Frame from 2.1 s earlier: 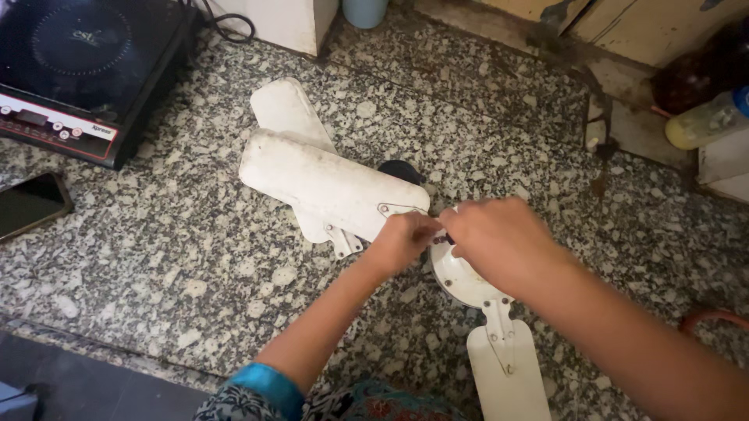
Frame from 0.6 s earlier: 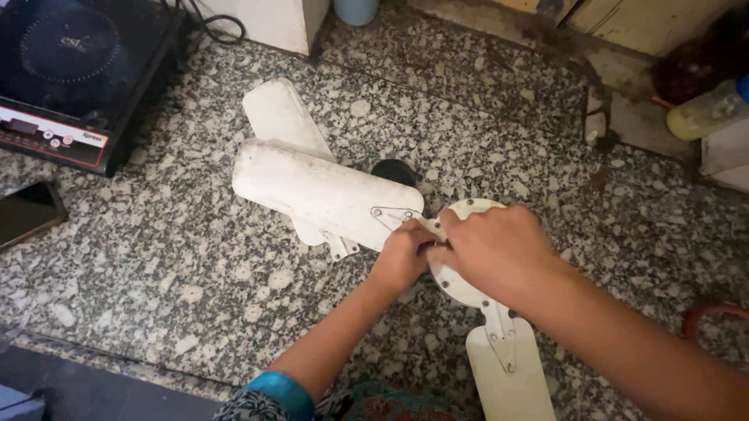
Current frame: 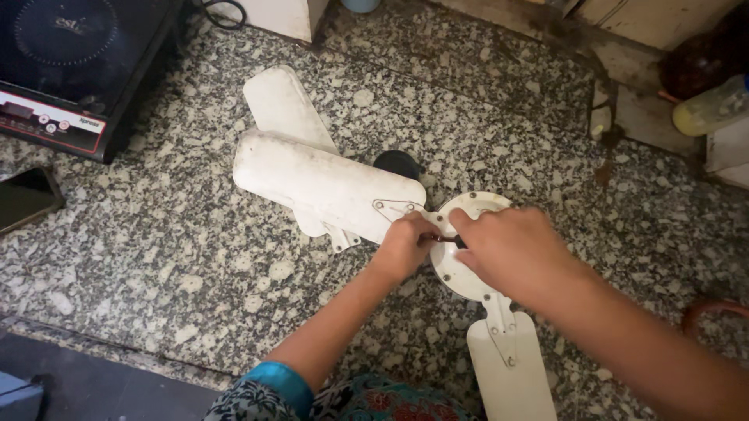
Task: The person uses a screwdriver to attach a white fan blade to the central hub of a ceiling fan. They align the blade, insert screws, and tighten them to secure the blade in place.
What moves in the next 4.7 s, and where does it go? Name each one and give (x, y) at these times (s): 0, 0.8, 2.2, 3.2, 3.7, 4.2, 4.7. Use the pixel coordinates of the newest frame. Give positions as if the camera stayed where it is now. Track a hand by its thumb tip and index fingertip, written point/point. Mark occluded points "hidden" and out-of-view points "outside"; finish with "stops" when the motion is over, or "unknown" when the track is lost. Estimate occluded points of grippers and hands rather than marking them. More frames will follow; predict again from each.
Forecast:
black-handled screwdriver: (456, 241) (469, 235) (462, 241) (471, 242) (485, 244) (475, 241) (476, 240)
white ceiling fan hub with two blades: (477, 247) (477, 247) (477, 247) (462, 235) (466, 236) (474, 237) (481, 233)
left hand: (430, 243)/(438, 235) (427, 238)/(433, 231) (368, 235)/(374, 236) (385, 234)/(384, 224) stops
right hand: (469, 251)/(472, 234) (493, 247)/(484, 234) (500, 255)/(484, 248) (507, 253)/(481, 232) (490, 268)/(495, 237) (484, 248)/(498, 225) (497, 250)/(514, 241)

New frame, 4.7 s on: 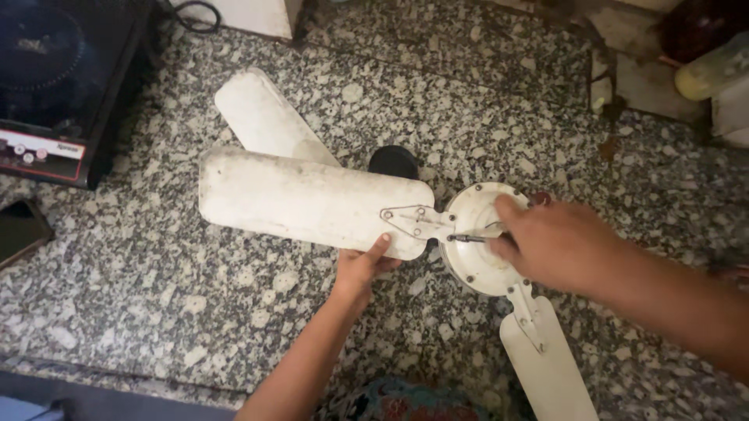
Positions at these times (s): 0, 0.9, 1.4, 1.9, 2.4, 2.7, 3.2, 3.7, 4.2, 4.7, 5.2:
black-handled screwdriver: (482, 239) (480, 235) (468, 238) (468, 235) (481, 235) (465, 234) (464, 233) (482, 239) (474, 237) (485, 233) (487, 230)
white ceiling fan hub with two blades: (489, 239) (497, 235) (499, 236) (497, 235) (496, 234) (497, 235) (497, 236) (495, 235) (497, 236) (495, 235) (505, 232)
right hand: (506, 249)/(523, 237) (527, 241)/(514, 224) (491, 249)/(497, 233) (522, 247)/(502, 229) (505, 237)/(502, 236) (506, 244)/(493, 232) (524, 247)/(501, 238) (494, 232)/(506, 234) (519, 249)/(496, 230) (496, 246)/(502, 244) (498, 243)/(500, 237)

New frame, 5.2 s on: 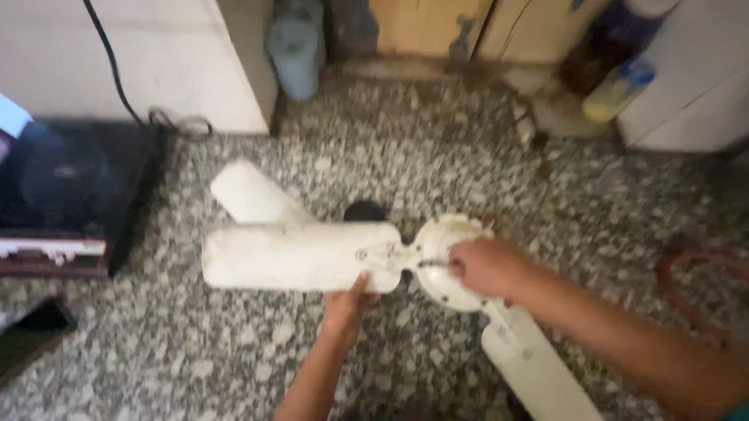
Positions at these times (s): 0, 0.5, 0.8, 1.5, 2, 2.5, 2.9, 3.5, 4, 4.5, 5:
black-handled screwdriver: (442, 263) (468, 357) (468, 377) (457, 363) (500, 325) (512, 316) (490, 310) (454, 269) (442, 256) stops
white ceiling fan hub with two blades: (456, 262) (462, 251) (476, 261) (463, 252) (468, 263) (483, 288) (473, 280) (460, 264) (453, 268) stops
left hand: (365, 275)/(360, 266) (350, 296)/(362, 294) (363, 338)/(366, 329) (375, 394)/(372, 380) (463, 415)/(457, 404) (449, 253)/(443, 253) (455, 236)/(451, 224) (437, 284)/(415, 240) (436, 294)/(409, 245) stops
right hand: (452, 272)/(455, 267) (477, 380)/(474, 354) (480, 401)/(472, 380) (455, 386)/(455, 369) (501, 346)/(507, 330) (519, 343)/(521, 324) (500, 335)/(503, 316) (462, 284)/(450, 261) (452, 271)/(446, 257) (454, 267)/(450, 260) (454, 263)/(452, 262)

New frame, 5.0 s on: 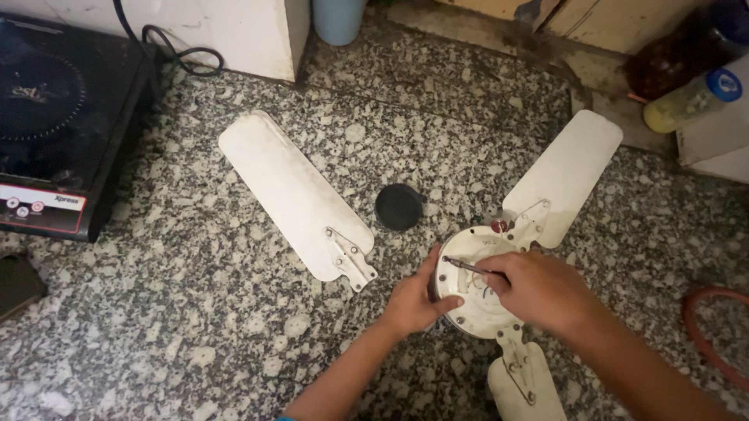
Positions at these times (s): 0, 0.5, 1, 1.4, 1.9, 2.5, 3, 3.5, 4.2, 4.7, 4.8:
black-handled screwdriver: (477, 269) (461, 261) (471, 261) (462, 263) (465, 265) (471, 262) (461, 262) (470, 261) (471, 262) (465, 262) (471, 260)
right hand: (488, 278)/(483, 273) (495, 276)/(484, 262) (486, 275)/(490, 271) (489, 270)/(478, 246) (475, 270)/(497, 251) (482, 272)/(488, 250) (475, 265)/(511, 275) (475, 270)/(484, 243) (476, 273)/(488, 247) (481, 262)/(508, 266) (479, 269)/(491, 247)

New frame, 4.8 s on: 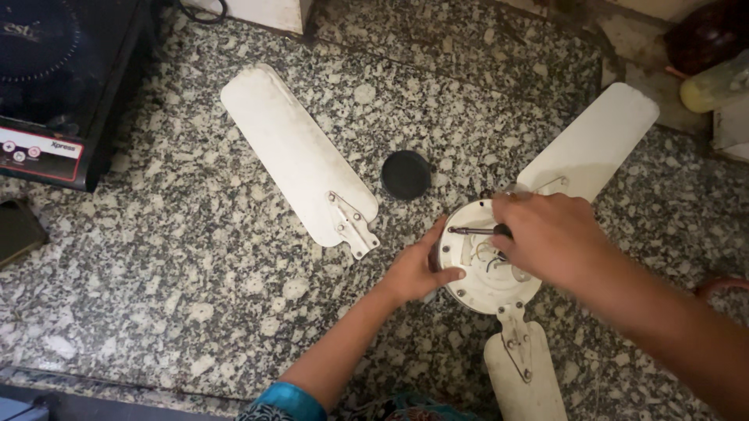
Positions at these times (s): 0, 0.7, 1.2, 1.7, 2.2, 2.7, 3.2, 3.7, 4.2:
black-handled screwdriver: (485, 230) (485, 232) (475, 232) (487, 232) (473, 232) (481, 231) (486, 235) (493, 240) (518, 230)
left hand: (459, 279)/(440, 218) (461, 279)/(442, 215) (461, 279)/(441, 217) (461, 279)/(442, 217) (461, 279)/(441, 217) (460, 278)/(441, 216) (461, 279)/(441, 217) (455, 254)/(459, 233) (424, 189)/(422, 170)
right hand: (493, 240)/(507, 218) (490, 242)/(501, 217) (492, 231)/(527, 245) (494, 242)/(505, 215) (492, 238)/(530, 252) (493, 237)/(513, 226) (498, 251)/(524, 240) (497, 248)/(525, 251) (525, 246)/(550, 250)

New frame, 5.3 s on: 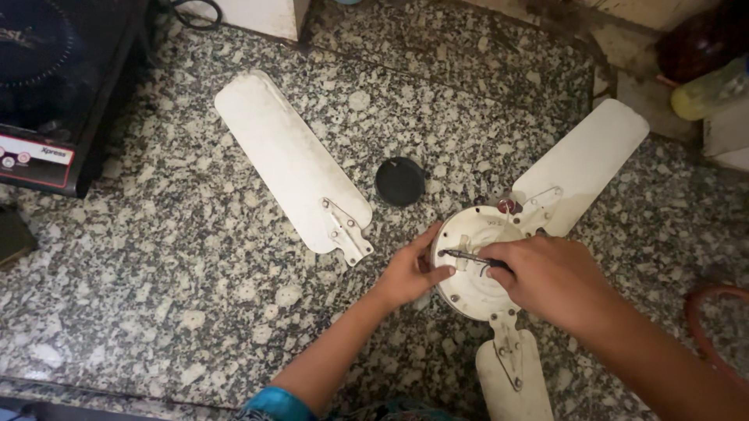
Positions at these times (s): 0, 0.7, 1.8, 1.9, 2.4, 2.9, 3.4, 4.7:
black-handled screwdriver: (477, 257) (472, 258) (466, 259) (458, 257) (470, 257) (455, 257) (469, 259) (465, 257)
right hand: (492, 275)/(481, 258) (490, 277)/(477, 260) (494, 280)/(481, 271) (500, 276)/(469, 265) (485, 261)/(499, 270) (511, 273)/(497, 263) (493, 272)/(491, 255) (481, 262)/(503, 262)

